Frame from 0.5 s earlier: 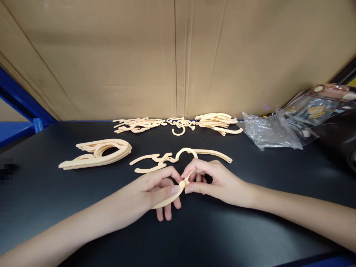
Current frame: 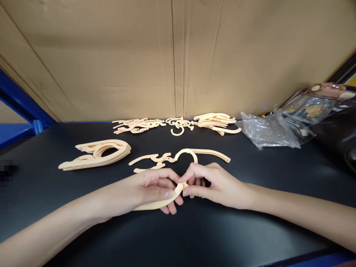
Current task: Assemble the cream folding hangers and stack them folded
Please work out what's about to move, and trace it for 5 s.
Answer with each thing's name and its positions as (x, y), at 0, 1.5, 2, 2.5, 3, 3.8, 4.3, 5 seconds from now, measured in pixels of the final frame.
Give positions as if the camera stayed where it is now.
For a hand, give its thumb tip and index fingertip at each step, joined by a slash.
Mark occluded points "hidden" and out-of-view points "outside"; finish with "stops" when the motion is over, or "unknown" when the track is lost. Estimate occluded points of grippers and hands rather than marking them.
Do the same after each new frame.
cream hanger hook: (194, 157) (176, 150) (178, 150) (170, 150) (174, 148) (170, 144) (172, 145) (174, 146)
cream curved hanger arm: (156, 205) (149, 202) (147, 201) (148, 198) stops
cream curved hanger arm: (210, 151) (201, 159) (199, 158) (195, 156) (188, 153) (192, 170) (194, 169) (196, 177)
left hand: (181, 192)/(186, 194) (175, 175)/(180, 167) (176, 173)/(179, 168) (175, 171)/(180, 164) (175, 172)/(179, 167) (173, 161)/(173, 169) (175, 164)/(175, 164) (176, 169)/(176, 163)
right hand: (184, 197)/(180, 189) (194, 167)/(189, 165) (198, 158)/(189, 160) (195, 158)/(197, 155) (194, 154)/(186, 156) (187, 172)/(197, 171) (194, 167)/(192, 173) (185, 187)/(189, 183)

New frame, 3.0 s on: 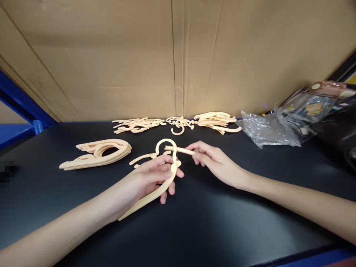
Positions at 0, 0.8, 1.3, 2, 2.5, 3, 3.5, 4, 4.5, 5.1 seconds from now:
cream hanger hook: (175, 147) (171, 143) (173, 144) (175, 145) (178, 146) (183, 151) (185, 155) (187, 156) (187, 161) (188, 165)
cream curved hanger arm: (150, 197) (149, 193) (149, 194) (150, 195) (151, 196) (153, 198) (151, 201) (149, 203) (148, 204) (145, 210)
cream curved hanger arm: (188, 152) (193, 169) (195, 167) (197, 175) (203, 163) (203, 166) (201, 170) (201, 173) (201, 175) (202, 177)
left hand: (176, 171)/(180, 165) (174, 159)/(173, 168) (175, 162)/(175, 162) (177, 167)/(177, 161) (179, 171)/(182, 165) (182, 170)/(188, 176) (183, 179)/(187, 182) (184, 182)/(182, 190) (183, 178)/(184, 194) (183, 185)/(185, 201)
right hand: (194, 152)/(187, 154) (187, 171)/(197, 170) (194, 166)/(192, 172) (185, 185)/(190, 182) (188, 169)/(192, 174) (187, 174)/(192, 178) (186, 181)/(190, 183) (184, 188)/(192, 186) (186, 189)/(192, 187) (185, 195)/(194, 191)

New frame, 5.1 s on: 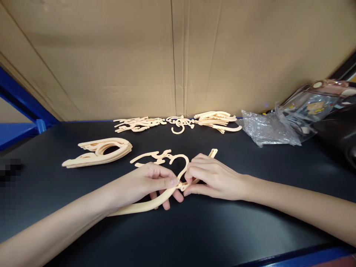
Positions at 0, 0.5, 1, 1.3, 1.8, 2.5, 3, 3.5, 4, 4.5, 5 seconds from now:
cream hanger hook: (186, 162) (187, 162) (184, 157) (180, 153) (193, 144) (201, 138) stops
cream curved hanger arm: (145, 206) (146, 208) (145, 210) (149, 208) (173, 170) (182, 163) stops
cream curved hanger arm: (200, 175) (201, 175) (199, 175) (201, 171) (217, 159) (223, 156) stops
cream notched hanger extension: (157, 163) (157, 163) (157, 163) (157, 163) (157, 163) (157, 163) (157, 163) (157, 163) (157, 161) (151, 154) (142, 173)
left hand: (182, 182)/(184, 198) (186, 183)/(185, 197) (183, 176)/(187, 191) (181, 175)/(188, 179) (173, 173)/(177, 171) (170, 169)/(177, 165) (180, 206)/(185, 210) (159, 159)/(153, 159) (160, 161)/(156, 159) (154, 152)/(148, 157) (136, 158)/(133, 171)
right hand: (184, 192)/(192, 189) (184, 194)/(191, 189) (182, 186)/(191, 182) (184, 175)/(194, 176) (197, 153)/(205, 157) (216, 151)/(207, 150) (188, 197)/(200, 194) (188, 196)/(201, 194) (189, 191)/(198, 190) (187, 182)/(194, 185) (187, 182)/(194, 186)

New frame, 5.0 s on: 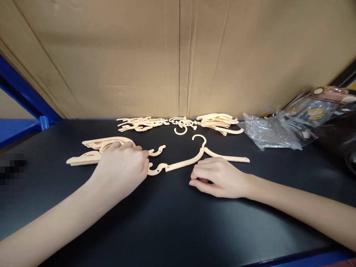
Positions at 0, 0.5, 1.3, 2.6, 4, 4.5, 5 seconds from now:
cream hanger hook: (204, 139) (204, 139) (204, 139) (204, 140) (207, 142) (207, 143) (210, 144)
cream curved hanger arm: (226, 158) (226, 158) (226, 158) (227, 158) (229, 160) (230, 160) (232, 162)
cream notched hanger extension: (149, 171) (148, 173) (149, 169) (148, 175) (146, 178) (144, 178) (149, 177)
left hand: (142, 157)/(138, 169) (155, 164)/(155, 163) (160, 160)/(160, 167) (173, 175)/(161, 178) (166, 175)/(163, 177) (167, 176)/(164, 179) (164, 169)/(161, 177)
right hand: (192, 182)/(198, 186) (192, 178)/(198, 182) (173, 172)/(170, 172) (175, 174)/(179, 172) (171, 173)/(176, 173) (170, 173)/(174, 172) (171, 171)/(178, 170)

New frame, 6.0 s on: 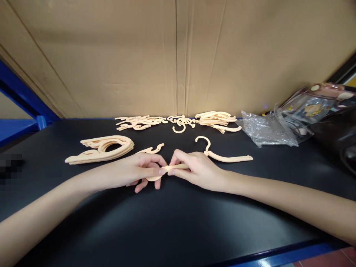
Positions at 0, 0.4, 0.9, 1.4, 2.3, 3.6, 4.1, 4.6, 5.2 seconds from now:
cream hanger hook: (209, 141) (211, 142) (213, 145) (213, 148) (203, 142) (188, 145) hidden hidden (178, 144)
cream curved hanger arm: (186, 166) (186, 171) (185, 170) (185, 174) (179, 165) (158, 173) (158, 173) (165, 170) (134, 174)
cream curved hanger arm: (230, 159) (230, 162) (230, 162) (230, 163) (222, 159) (209, 161) (209, 161) (209, 161) (197, 165)
cream notched hanger extension: (149, 178) (148, 182) (153, 173) (167, 158) (175, 160) (149, 169) hidden hidden (132, 168)
cream notched hanger extension: (146, 151) (146, 151) (146, 151) (146, 151) (146, 151) (149, 150) (171, 163) (177, 167) (223, 143)
left hand: (171, 170)/(165, 180) (169, 174)/(159, 183) (155, 175)/(157, 179) (159, 157)/(166, 154) (173, 170)/(176, 163) (156, 150)/(156, 147) (163, 154)/(161, 159) (174, 168)/(174, 166) (188, 172)/(190, 161)
right hand: (169, 172)/(174, 171) (167, 177)/(171, 176) (170, 173)/(174, 172) (169, 177)/(171, 174) (169, 198)/(180, 198) (170, 183)/(179, 184) (173, 161)/(175, 149) (171, 165)/(174, 151) (216, 142)/(204, 133)

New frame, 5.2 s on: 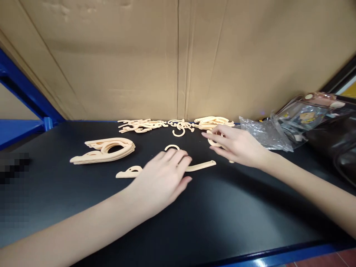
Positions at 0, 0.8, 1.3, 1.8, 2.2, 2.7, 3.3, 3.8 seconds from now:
cream hanger hook: (177, 148) (171, 149) stops
cream curved hanger arm: (195, 168) (190, 168) (191, 169) (190, 167) stops
cream notched hanger extension: (133, 169) (126, 171) stops
cream notched hanger extension: (219, 148) (222, 156) (223, 157) (222, 160) (222, 163) (223, 169) (218, 162) (220, 166)
left hand: (186, 174)/(188, 164) (196, 171)/(199, 168) (200, 171)/(198, 169) (207, 170)/(201, 168) (205, 168)/(201, 167) stops
right hand: (213, 146)/(202, 137) (213, 163)/(207, 155) (217, 158)/(217, 160) (214, 159)/(214, 162) (213, 162)/(213, 164) (212, 168)/(212, 165) (210, 159)/(208, 158) (210, 162)/(210, 163)

